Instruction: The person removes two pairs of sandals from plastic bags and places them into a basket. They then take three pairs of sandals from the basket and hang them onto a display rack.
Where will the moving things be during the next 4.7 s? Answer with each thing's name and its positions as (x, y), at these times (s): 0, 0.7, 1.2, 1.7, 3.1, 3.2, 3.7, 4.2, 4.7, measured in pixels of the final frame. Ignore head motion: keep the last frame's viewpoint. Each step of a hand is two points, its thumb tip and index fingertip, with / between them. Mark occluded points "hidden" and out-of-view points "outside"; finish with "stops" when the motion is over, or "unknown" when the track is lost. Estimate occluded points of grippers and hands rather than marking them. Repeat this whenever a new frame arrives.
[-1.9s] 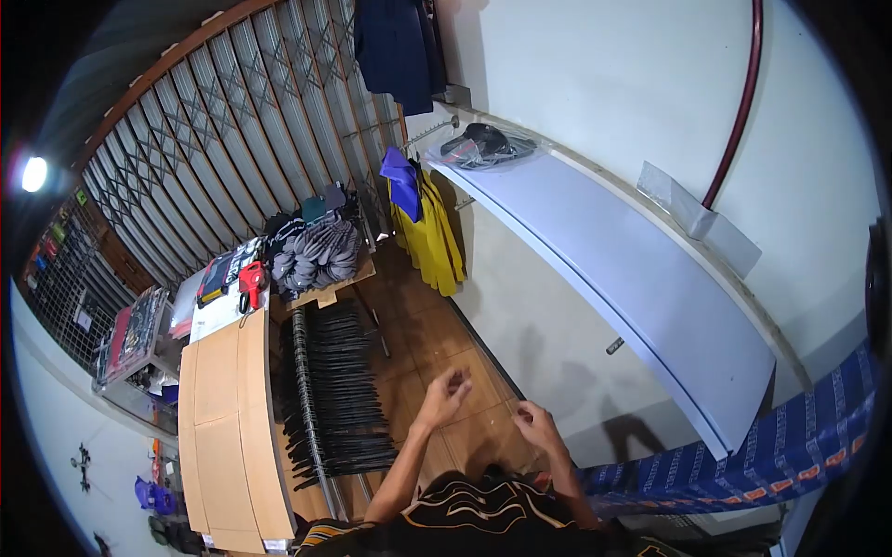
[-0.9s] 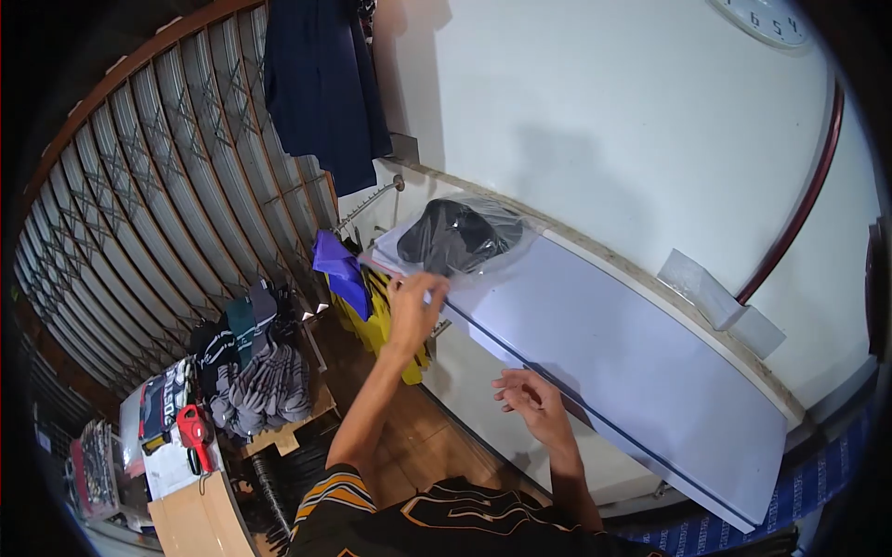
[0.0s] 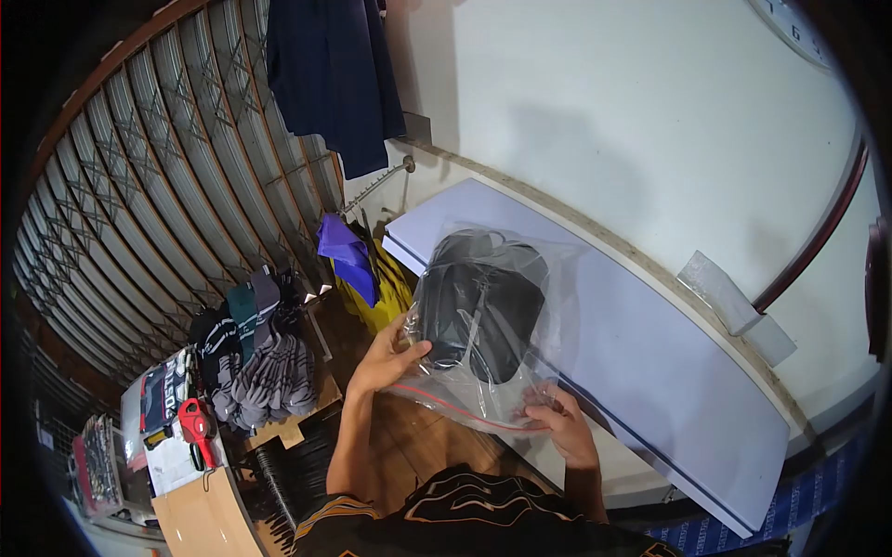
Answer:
clear plastic zip bag: (481, 323) (492, 472) outside outside outside outside outside outside outside
pair of black slide sandals: (481, 306) (486, 464) outside outside outside outside outside outside outside
left hand: (430, 343)/(423, 311) (482, 539)/(444, 514) outside unknown
right hand: (532, 403)/(527, 387) (547, 513)/(544, 476) outside outside outside outside outside outside outside

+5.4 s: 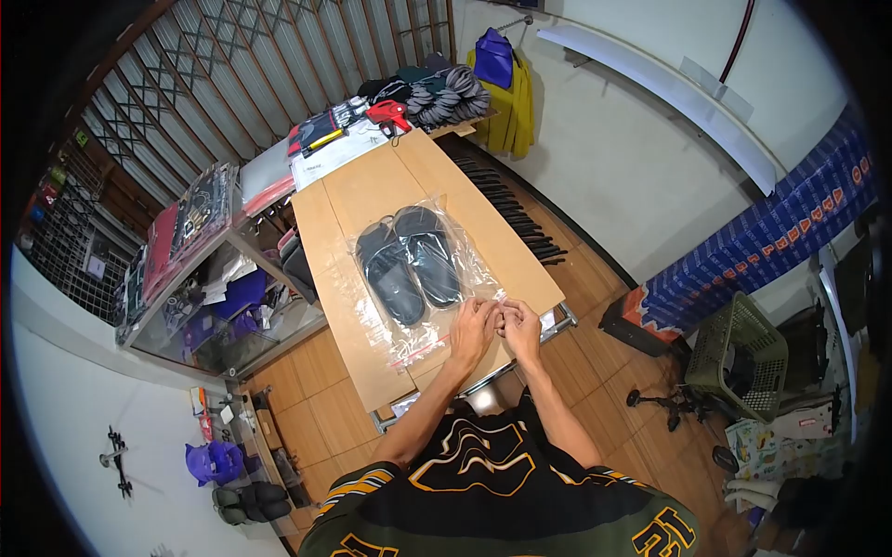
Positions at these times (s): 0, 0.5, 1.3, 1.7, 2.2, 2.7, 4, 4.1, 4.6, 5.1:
left hand: (494, 312)/(494, 303) (493, 310)/(492, 305) (493, 310)/(489, 307) (493, 308)/(490, 306) (484, 316)/(482, 310) (472, 313)/(467, 303) (417, 318)/(411, 304) (422, 326)/(415, 311) (390, 314)/(377, 307) (400, 352)/(392, 341)
right hand: (507, 308)/(502, 302) (505, 307)/(502, 303) (502, 307)/(504, 309) (500, 308)/(503, 309) (499, 310)/(504, 310) (493, 313)/(507, 303) (488, 319)/(505, 304) stops

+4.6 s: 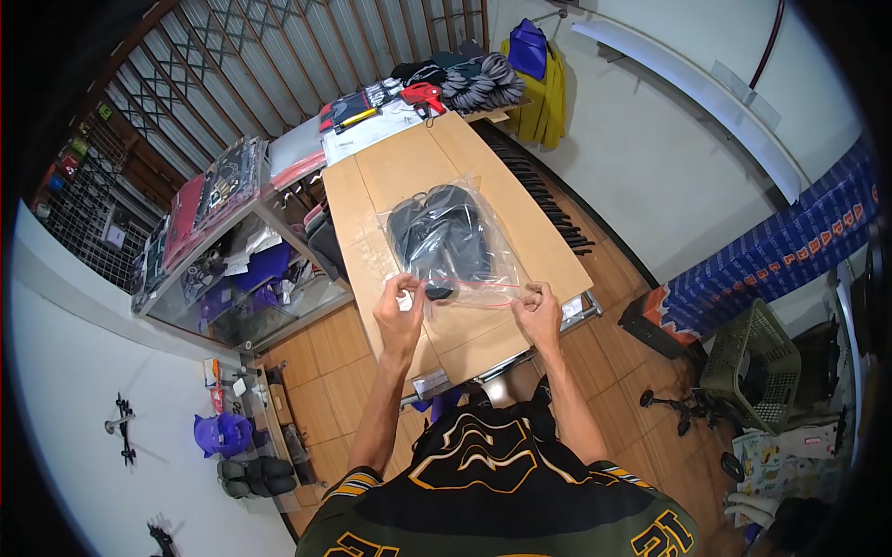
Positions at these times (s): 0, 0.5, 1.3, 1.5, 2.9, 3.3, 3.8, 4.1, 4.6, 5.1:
clear plastic zip bag: (449, 251) (451, 258) (448, 257) (440, 260) (469, 305) (407, 231) (330, 171) (246, 241) (176, 439) (178, 445)
pair of black slide sandals: (439, 240) (439, 240) (439, 240) (439, 240) (456, 292) (464, 299) (475, 313) (479, 305) (497, 299) (497, 299)
left hand: (423, 285)/(410, 277) (429, 325)/(421, 313) (442, 334)/(439, 328) (434, 337)/(427, 331) (418, 220)/(414, 231) (357, 134)/(351, 139) (234, 92)/(231, 106) (169, 206)/(166, 213) (152, 418)/(147, 419) (152, 415)/(148, 416)
right hand: (516, 302)/(530, 289) (513, 303)/(528, 290) (470, 313)/(474, 299) (439, 282)/(439, 255) (447, 315)/(452, 303) (464, 336)/(465, 317) (478, 336)/(479, 319) (461, 331)/(470, 315) (246, 432)/(239, 399) (206, 432)/(204, 416)

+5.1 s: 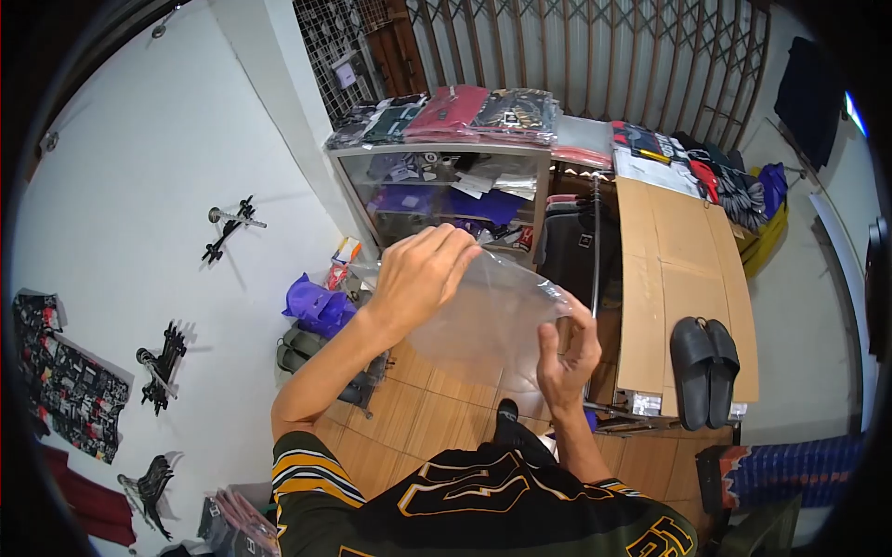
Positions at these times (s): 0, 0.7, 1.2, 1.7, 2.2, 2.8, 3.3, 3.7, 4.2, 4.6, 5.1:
clear plastic zip bag: (474, 309) (529, 228) (549, 185) (581, 136) (601, 129) (583, 129) (582, 131) (581, 133) (580, 130) (583, 137) (583, 137)
left hand: (474, 251)/(464, 247) (484, 179)/(479, 173) (508, 133)/(509, 137) (542, 94)/(548, 97) (576, 85)/(580, 84) (568, 101)/(562, 98) (579, 134)/(581, 129) (574, 157)/(579, 152) (574, 155)/(578, 148) (551, 133)/(564, 130) (505, 228)/(512, 226)
right hand: (540, 323)/(560, 307) (598, 169)/(594, 174) (616, 156)/(610, 161) (637, 121)/(634, 127) (646, 101)/(647, 107) (584, 122)/(590, 117) (588, 135)/(595, 130) (585, 141)/(597, 135) (588, 142)/(597, 136) (564, 196)/(568, 197) (542, 319)/(539, 320)

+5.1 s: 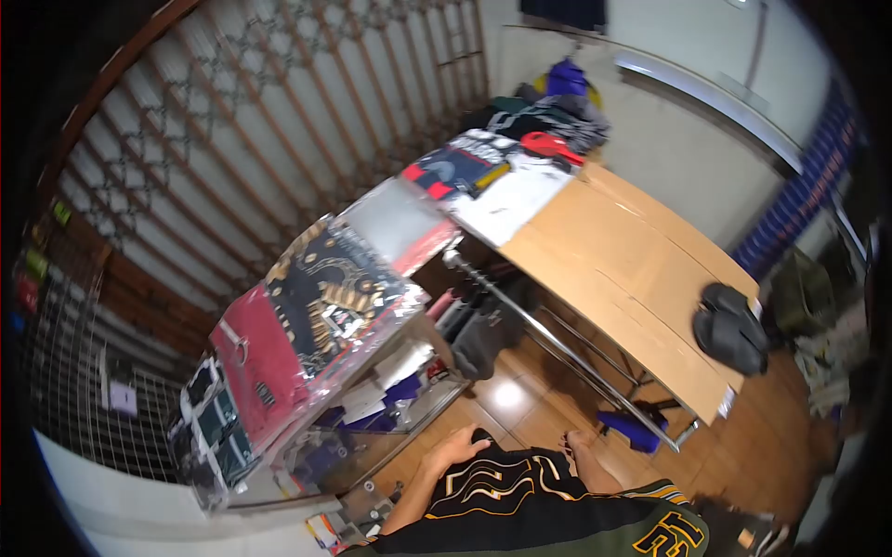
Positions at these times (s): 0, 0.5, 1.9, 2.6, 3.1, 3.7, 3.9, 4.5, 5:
pair of black slide sandals: (730, 329) (730, 329) (715, 326) (799, 320) (808, 315) (808, 304) (803, 304) (786, 310) (801, 302)
left hand: (488, 443)/(477, 422) (641, 473)/(639, 446) (753, 366)/(727, 357) (811, 343)/(807, 325) (821, 324)/(817, 313) (818, 300)/(814, 295) (811, 302)/(807, 298) (799, 311)/(793, 308) (819, 305)/(816, 293)
right hand: (565, 431)/(562, 434) (637, 528)/(633, 527) (765, 339)/(762, 329) (827, 349)/(827, 343) (831, 337)/(830, 335) (830, 316)/(829, 317) (827, 313)/(826, 314) (811, 320)/(811, 319) (832, 319)/(832, 317)

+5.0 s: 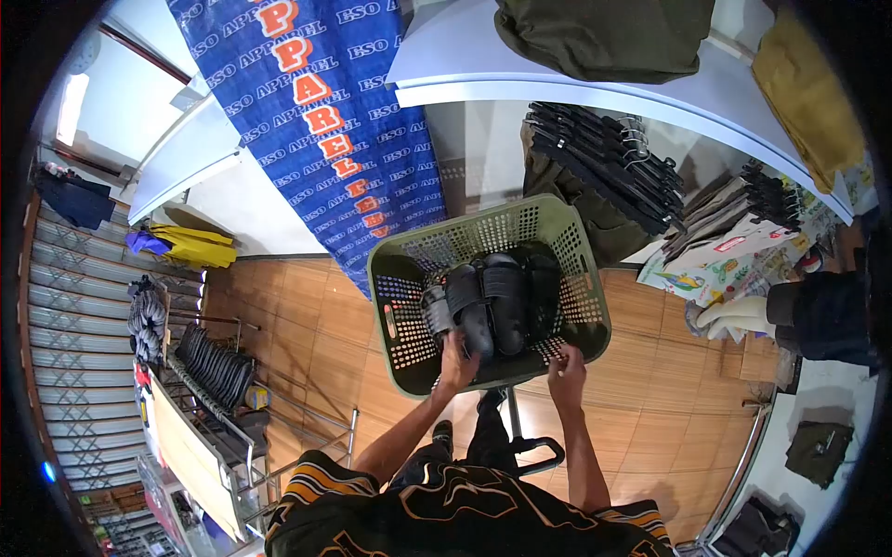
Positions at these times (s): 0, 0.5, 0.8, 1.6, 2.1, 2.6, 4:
green basket on a wheeled cart: (488, 292) (490, 297) (500, 312) (522, 419) (510, 458) (551, 466) (722, 474)
left hand: (478, 351)/(461, 327) (487, 486)/(497, 469) (476, 486)/(490, 474) (419, 538)/(432, 535) (380, 538)/(387, 528) (389, 503)/(396, 491) (661, 444)/(675, 431)
right hand: (552, 360)/(561, 349) (536, 458)/(542, 443) (536, 468)/(540, 453) (468, 529)/(486, 523) (413, 553)/(431, 544) (413, 537)/(429, 529) (639, 479)/(643, 478)

